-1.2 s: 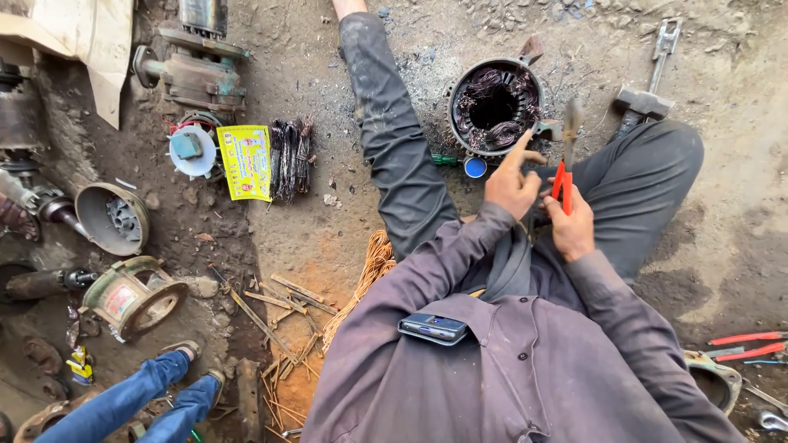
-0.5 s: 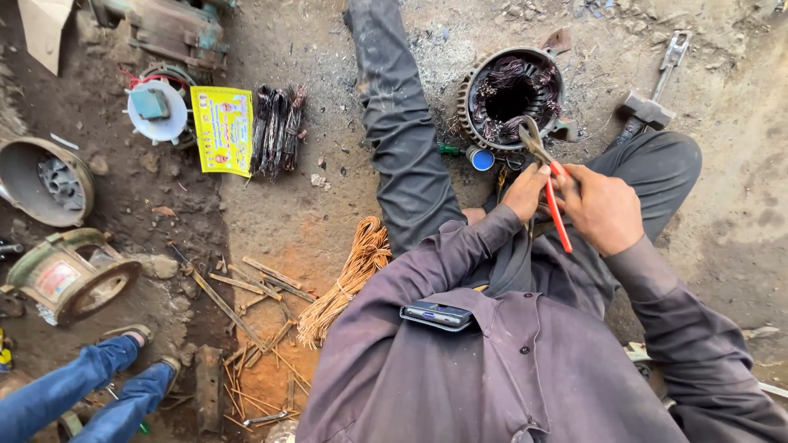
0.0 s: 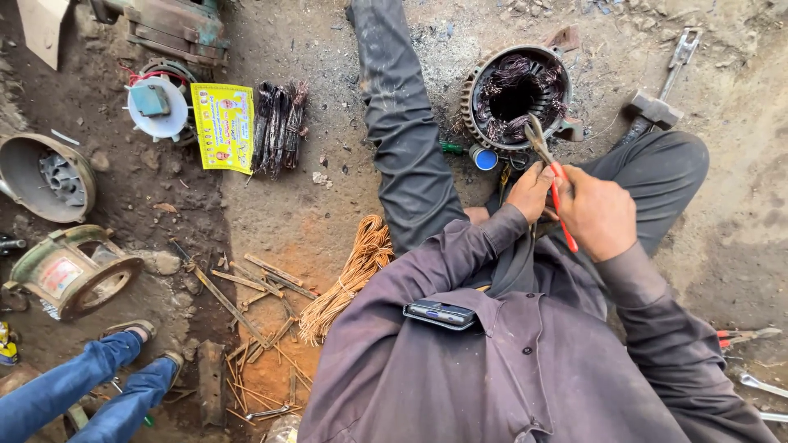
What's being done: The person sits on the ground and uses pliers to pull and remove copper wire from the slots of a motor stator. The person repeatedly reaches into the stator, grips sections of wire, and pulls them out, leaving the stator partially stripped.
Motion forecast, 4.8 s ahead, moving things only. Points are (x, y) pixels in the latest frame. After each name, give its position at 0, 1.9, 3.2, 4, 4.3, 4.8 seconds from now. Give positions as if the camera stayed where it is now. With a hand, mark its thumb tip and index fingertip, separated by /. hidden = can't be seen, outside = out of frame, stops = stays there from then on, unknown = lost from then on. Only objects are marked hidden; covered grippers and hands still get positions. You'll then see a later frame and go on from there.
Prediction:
red-handled pliers: (552, 176) (561, 183) (549, 174) (566, 164) (566, 163) (552, 170)
right hand: (557, 180)/(561, 171) (705, 242)/(745, 200) (552, 209)/(533, 211) (576, 200)/(569, 208) (575, 201)/(570, 205) (546, 211)/(547, 210)

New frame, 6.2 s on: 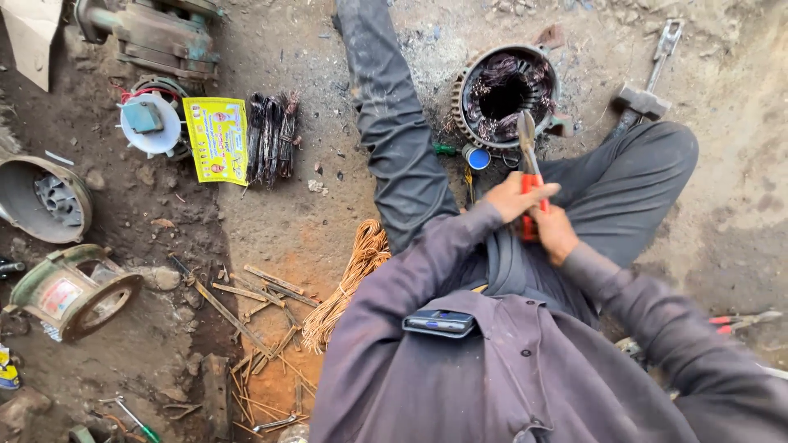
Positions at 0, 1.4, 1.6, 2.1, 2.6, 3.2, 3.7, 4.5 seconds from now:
red-handled pliers: (531, 174) (553, 166) (552, 165) (549, 163) (542, 165) (545, 165) (525, 181) (517, 160)
left hand: (553, 182)/(537, 182) (528, 91)/(501, 43) (541, 103)/(526, 50) (545, 143)/(539, 85) (512, 165)/(507, 128) (532, 176)/(504, 120) (517, 161)/(529, 158) (490, 180)/(501, 186)
right hand: (529, 206)/(525, 213) (529, 201)/(526, 192) (528, 201)/(525, 191) (526, 201)/(523, 190) (521, 202)/(519, 191) (523, 201)/(521, 188) (526, 214)/(518, 214) (510, 194)/(512, 193)

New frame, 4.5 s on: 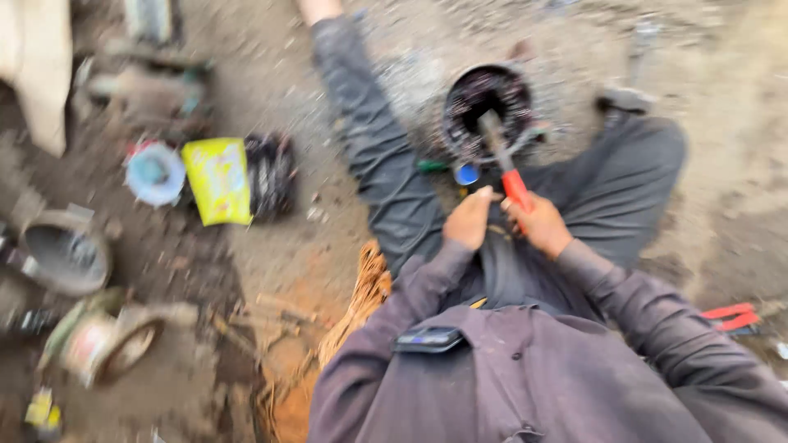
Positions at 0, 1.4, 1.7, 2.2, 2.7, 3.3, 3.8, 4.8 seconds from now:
red-handled pliers: (508, 169) (504, 200) (537, 189) (545, 177) (534, 178) (527, 170) (541, 168) (539, 170)
left hand: (483, 192)/(496, 196) (507, 121)/(506, 99) (519, 205)/(531, 184) (565, 202)/(550, 188) (548, 170)/(537, 188) (539, 170)/(524, 183) (547, 152)/(552, 182) (543, 154)/(551, 180)
right hand: (505, 204)/(508, 201) (506, 239)/(514, 222) (525, 229)/(531, 219) (540, 212)/(534, 208) (539, 207)/(532, 213) (530, 201)/(520, 203) (566, 175)/(560, 155) (555, 176)/(550, 158)

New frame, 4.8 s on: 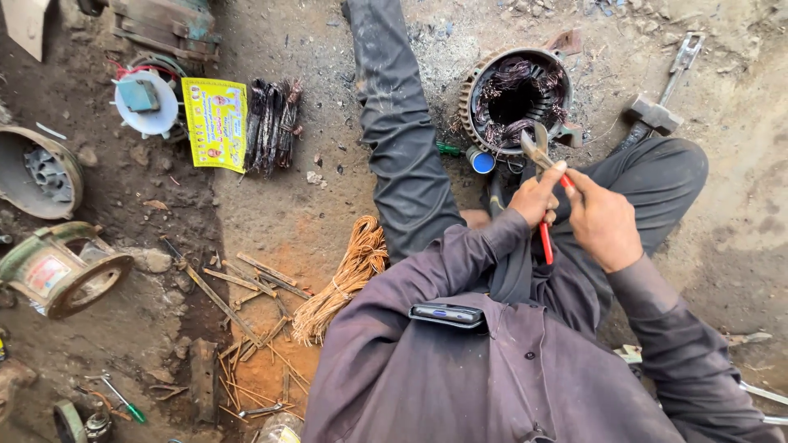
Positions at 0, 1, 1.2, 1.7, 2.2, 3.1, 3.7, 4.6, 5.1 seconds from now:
red-handled pliers: (552, 181) (558, 173) (557, 168) (556, 174) (567, 174) (576, 156) (575, 159) (572, 156) (569, 149)
left hand: (558, 166)/(559, 194) (559, 147)/(580, 179) (556, 138)/(582, 178) (556, 147)/(581, 173) (565, 145)/(595, 159) (533, 199)/(536, 195) (531, 202)/(534, 198) (506, 165)/(503, 155) (512, 158)/(502, 128)
right hand: (570, 189)/(567, 170) (570, 186)/(567, 167) (568, 184)/(568, 167) (559, 194)/(566, 171) (573, 226)/(601, 187) (605, 197)/(626, 159) (607, 195)/(617, 161) (592, 185)/(616, 160) (582, 175)/(602, 165)

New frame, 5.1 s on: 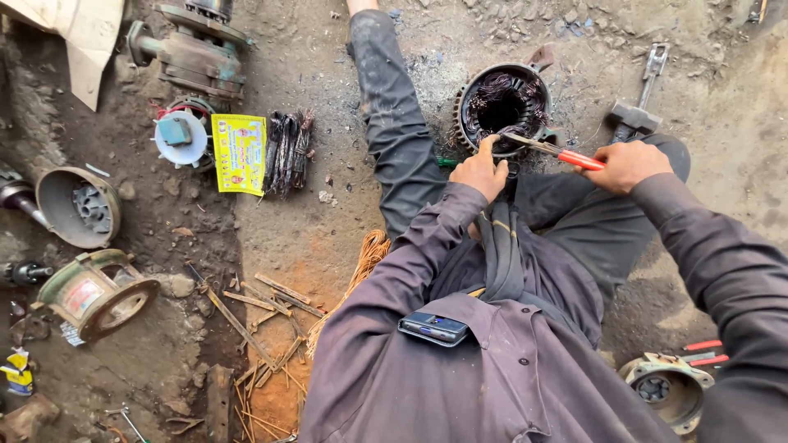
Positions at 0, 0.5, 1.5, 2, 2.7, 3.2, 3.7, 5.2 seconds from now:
red-handled pliers: (560, 154) (562, 151) (544, 175) (535, 186) (542, 187) (541, 187) (534, 188) (550, 184)
left hand: (505, 162)/(494, 137) (507, 166)/(493, 138) (511, 171)/(498, 147) (519, 173)/(498, 150) (571, 171)/(560, 206) (570, 175)/(556, 206) (559, 172)/(547, 198) (566, 168)/(572, 189)
right hand: (575, 175)/(594, 167) (587, 168)/(590, 156) (563, 212)/(573, 182) (551, 214)/(547, 198) (552, 213)/(557, 205) (547, 212)/(549, 230) (542, 211)/(538, 224) (557, 212)/(569, 227)

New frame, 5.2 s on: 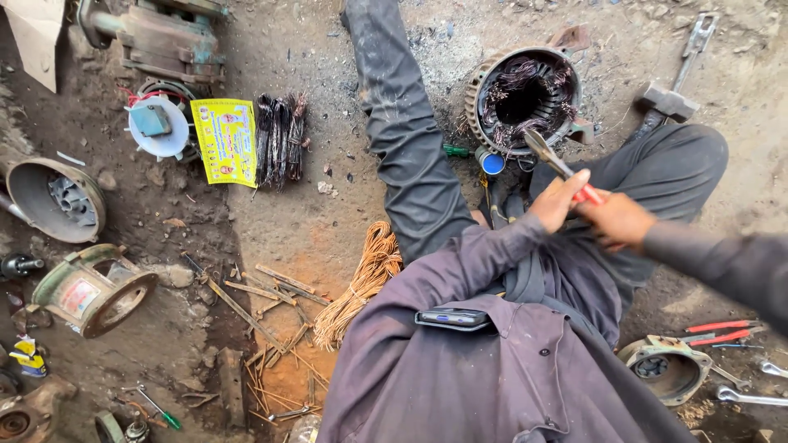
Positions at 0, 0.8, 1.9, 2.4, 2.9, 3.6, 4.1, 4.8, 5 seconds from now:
red-handled pliers: (569, 176) (622, 196) (623, 193) (619, 190) (614, 188) (632, 200) (588, 190) (587, 187) (586, 197)
left hand: (591, 164)/(593, 183) (516, 136)/(522, 113) (560, 185)/(547, 138) (590, 439)/outside outside (659, 314)/(674, 288) (523, 102)/(529, 104) (530, 97)/(543, 81) (539, 117)/(550, 104)
right hand: (574, 204)/(585, 219) (589, 237)/(581, 224) (590, 229)/(578, 216) (588, 226)/(577, 213) (586, 225)/(576, 214) (587, 235)/(577, 222) (594, 229)/(597, 207) (592, 219)/(601, 202) (596, 219)/(597, 206)

